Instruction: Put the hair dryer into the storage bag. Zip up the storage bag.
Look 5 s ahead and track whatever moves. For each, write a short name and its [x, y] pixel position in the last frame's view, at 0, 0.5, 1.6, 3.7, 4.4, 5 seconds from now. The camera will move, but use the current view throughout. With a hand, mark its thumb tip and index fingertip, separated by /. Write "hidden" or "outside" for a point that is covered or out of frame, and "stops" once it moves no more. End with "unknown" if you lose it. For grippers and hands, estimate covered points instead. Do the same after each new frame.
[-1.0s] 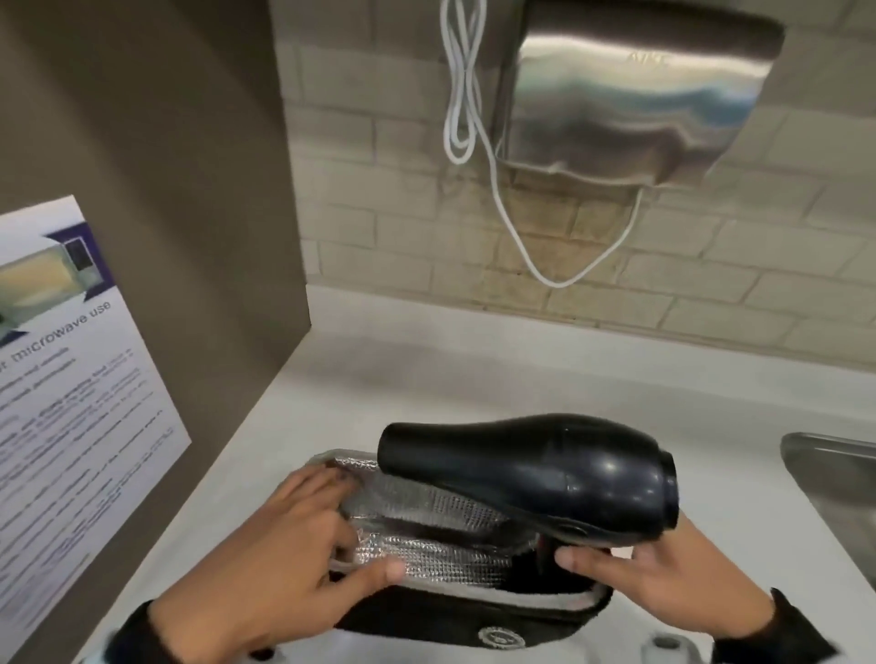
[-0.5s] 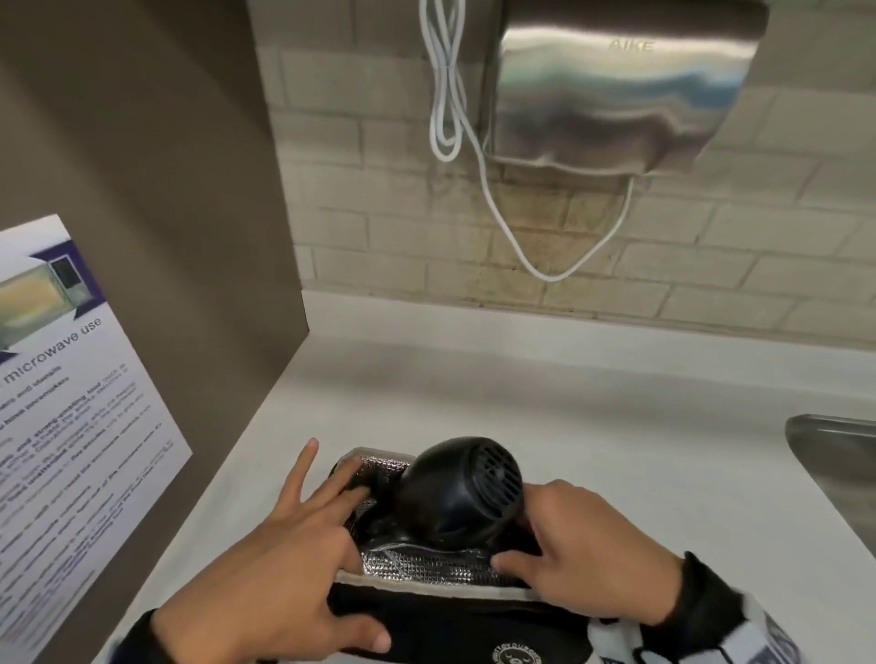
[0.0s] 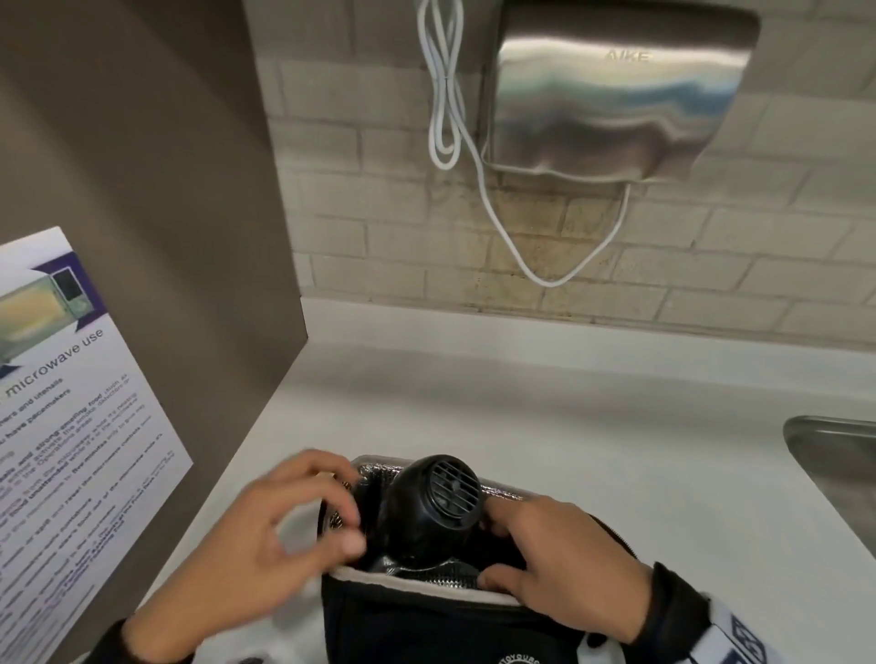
black storage bag with grey strap: [458, 596] [465, 580] [448, 559] [472, 569] [468, 568] [495, 565]
left hand: [368, 548]/[354, 542] [397, 444]/[407, 482] [505, 410]/[522, 423] outside outside outside
right hand: [467, 569]/[469, 522] [519, 651]/[522, 568] [594, 500]/[567, 489] outside [592, 619]/[591, 620] unknown

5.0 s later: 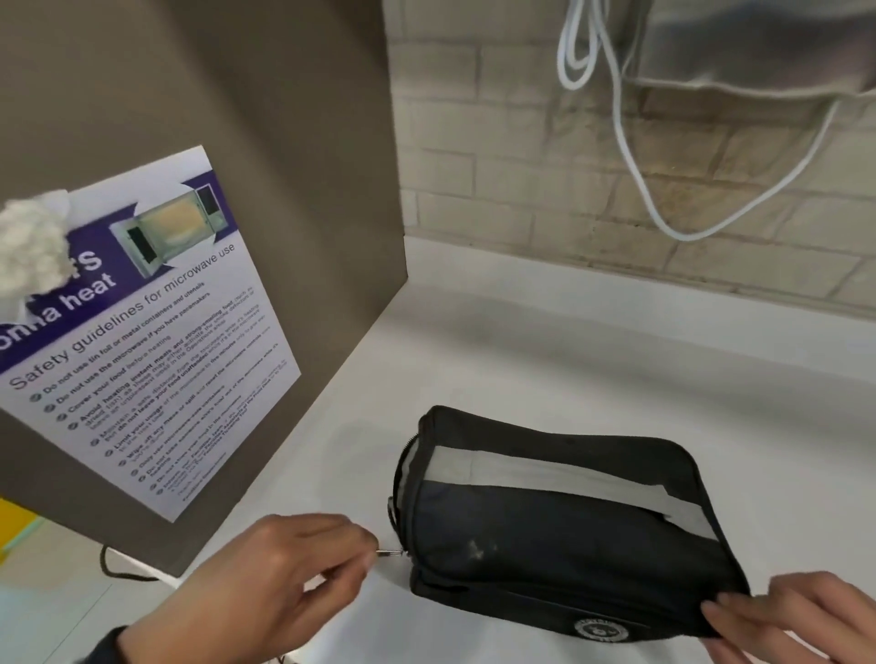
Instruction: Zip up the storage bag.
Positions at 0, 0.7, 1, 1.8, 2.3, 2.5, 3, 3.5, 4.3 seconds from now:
black storage bag with grey strap: [564, 527] [553, 503] [543, 501] [560, 510] [568, 523] [573, 523] [547, 507] [526, 493] [456, 344]
left hand: [369, 562]/[362, 580] [393, 539]/[383, 560] [405, 533]/[397, 545] [413, 450]/[428, 454] [419, 421]/[435, 432] [422, 416]/[439, 428] unknown

